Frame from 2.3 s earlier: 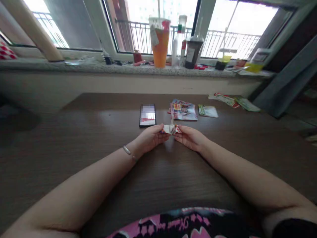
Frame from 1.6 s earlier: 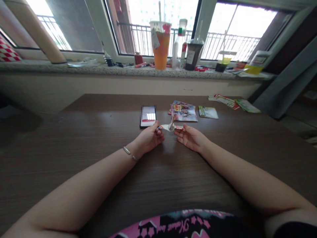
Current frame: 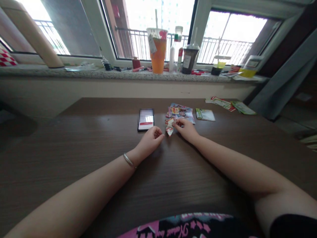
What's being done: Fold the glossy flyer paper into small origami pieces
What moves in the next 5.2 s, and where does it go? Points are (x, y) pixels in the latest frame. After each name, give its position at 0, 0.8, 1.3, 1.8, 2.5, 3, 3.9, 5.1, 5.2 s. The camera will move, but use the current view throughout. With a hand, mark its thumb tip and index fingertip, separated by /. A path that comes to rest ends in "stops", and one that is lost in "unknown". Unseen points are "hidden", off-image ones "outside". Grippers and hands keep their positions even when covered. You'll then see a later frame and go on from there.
small origami paper crane: (170, 126) (160, 118) stops
glossy square flyer: (182, 115) (182, 115) (182, 114) (181, 116) (184, 129) (184, 139) (178, 149) (179, 157) (179, 159)
left hand: (164, 136)/(162, 135) (164, 142)/(165, 141) (165, 142)/(165, 142) (165, 142)/(164, 142) (165, 144)/(164, 140) (170, 146)/(171, 137) (167, 162)/(167, 149) (165, 165)/(169, 154) (165, 167)/(169, 151)
right hand: (173, 124)/(173, 126) (165, 116)/(163, 116) (170, 125)/(172, 114) (173, 124)/(175, 121) (178, 145)/(177, 141) (184, 161)/(178, 154) (189, 175)/(176, 157) (195, 167)/(189, 167) (195, 167)/(190, 167)

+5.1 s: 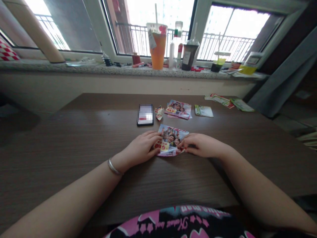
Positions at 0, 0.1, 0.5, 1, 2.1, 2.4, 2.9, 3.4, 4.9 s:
glossy square flyer: (171, 139) (172, 141) (173, 141) (176, 129) (179, 125) (186, 121) (192, 120) stops
glossy square flyer: hidden hidden hidden (174, 141) (172, 140) (170, 138) (168, 140) (167, 141) (173, 149)
left hand: (160, 149)/(164, 141) (160, 151)/(165, 138) (163, 153)/(168, 140) (162, 147)/(166, 142) (162, 151)/(167, 141) (163, 154)/(165, 146) (165, 153)/(166, 151) (165, 158)/(167, 139) (163, 152)/(166, 141)
right hand: (186, 151)/(181, 151) (186, 150)/(182, 151) (185, 150)/(187, 149) (178, 145)/(183, 144) (181, 138)/(184, 139) (185, 134)/(187, 135) (189, 132)/(192, 132) (181, 147)/(173, 136) (185, 139)/(186, 144)

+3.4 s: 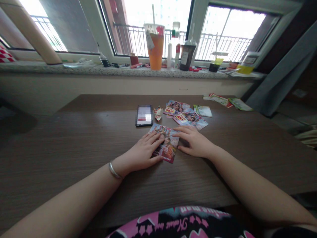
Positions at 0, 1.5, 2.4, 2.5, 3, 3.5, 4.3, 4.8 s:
glossy square flyer: (165, 142) (171, 150) (171, 152) (171, 152) (169, 151) (169, 151) (165, 150) (162, 152)
left hand: (164, 159)/(165, 139) (161, 153)/(165, 142) (164, 157)/(171, 144) (165, 157)/(171, 145) (163, 154)/(168, 144) (161, 149)/(163, 143) (160, 146)/(159, 138) (161, 146)/(155, 139)
right hand: (179, 147)/(171, 136) (184, 140)/(184, 145) (176, 140)/(176, 141) (175, 140)/(175, 142) (178, 147)/(173, 143) (176, 145)/(169, 142) (172, 147)/(165, 142) (168, 149)/(163, 144)

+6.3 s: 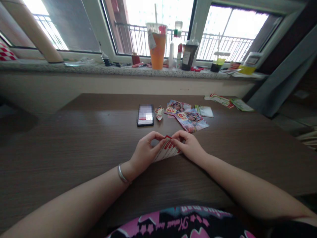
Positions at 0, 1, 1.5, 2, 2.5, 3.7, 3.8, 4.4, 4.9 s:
glossy square flyer: (167, 149) (168, 149) (168, 149) (169, 146) (168, 147) (170, 145) stops
left hand: (165, 141)/(164, 141) (166, 142)/(165, 143) (166, 142)/(165, 144) (166, 143)/(166, 142) (164, 142)/(164, 138) (162, 144)/(165, 137) (163, 148)/(168, 144) (165, 150)/(172, 143) (165, 150)/(171, 139)
right hand: (170, 140)/(171, 142) (172, 139)/(173, 142) (172, 139)/(173, 142) (173, 136)/(175, 140) (173, 138)/(174, 139) (176, 139)/(174, 137) (177, 139)/(174, 137) (176, 138)/(173, 135) (175, 141)/(173, 134)

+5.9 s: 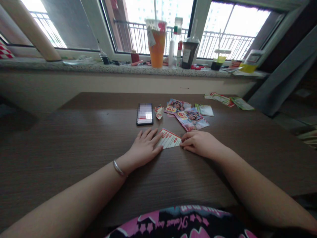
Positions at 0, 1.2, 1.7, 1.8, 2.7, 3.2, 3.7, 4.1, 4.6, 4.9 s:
left hand: (163, 146)/(163, 134) (162, 145)/(161, 131) (151, 148)/(155, 133) (149, 148)/(154, 133) (142, 143)/(151, 131) (160, 145)/(163, 144) (160, 143)/(160, 144) (165, 143)/(164, 144) (160, 140)/(159, 143) (157, 138)/(156, 140)
right hand: (185, 147)/(181, 149) (174, 152)/(166, 148) (176, 150)/(169, 147) (176, 150)/(169, 147) (176, 150)/(171, 147) (172, 147)/(169, 144) (170, 142)/(170, 142) (171, 143)/(170, 144) (175, 141)/(173, 141) (179, 138)/(178, 139)

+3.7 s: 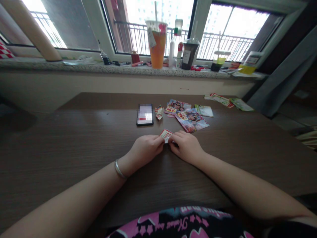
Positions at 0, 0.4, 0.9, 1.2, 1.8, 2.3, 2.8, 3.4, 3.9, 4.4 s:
glossy square flyer: (166, 137) (167, 137) (166, 137) (165, 136) (162, 135) (163, 135) (167, 138) (167, 138) (171, 136) (173, 135)
left hand: (162, 144)/(161, 146) (166, 144)/(165, 145) (162, 141)/(160, 144) (158, 139)/(157, 142) (155, 137)/(154, 140) (155, 140)/(155, 141) (161, 143)/(161, 144) (160, 143)/(161, 144) (155, 141)/(155, 142) (148, 138)/(149, 140)
right hand: (171, 143)/(171, 144) (172, 145)/(171, 145) (175, 142)/(174, 143) (179, 140)/(178, 141) (186, 137)/(186, 138) (177, 141)/(177, 136) (171, 144)/(173, 145) (172, 144)/(174, 146) (178, 140)/(180, 142) (182, 138)/(183, 140)

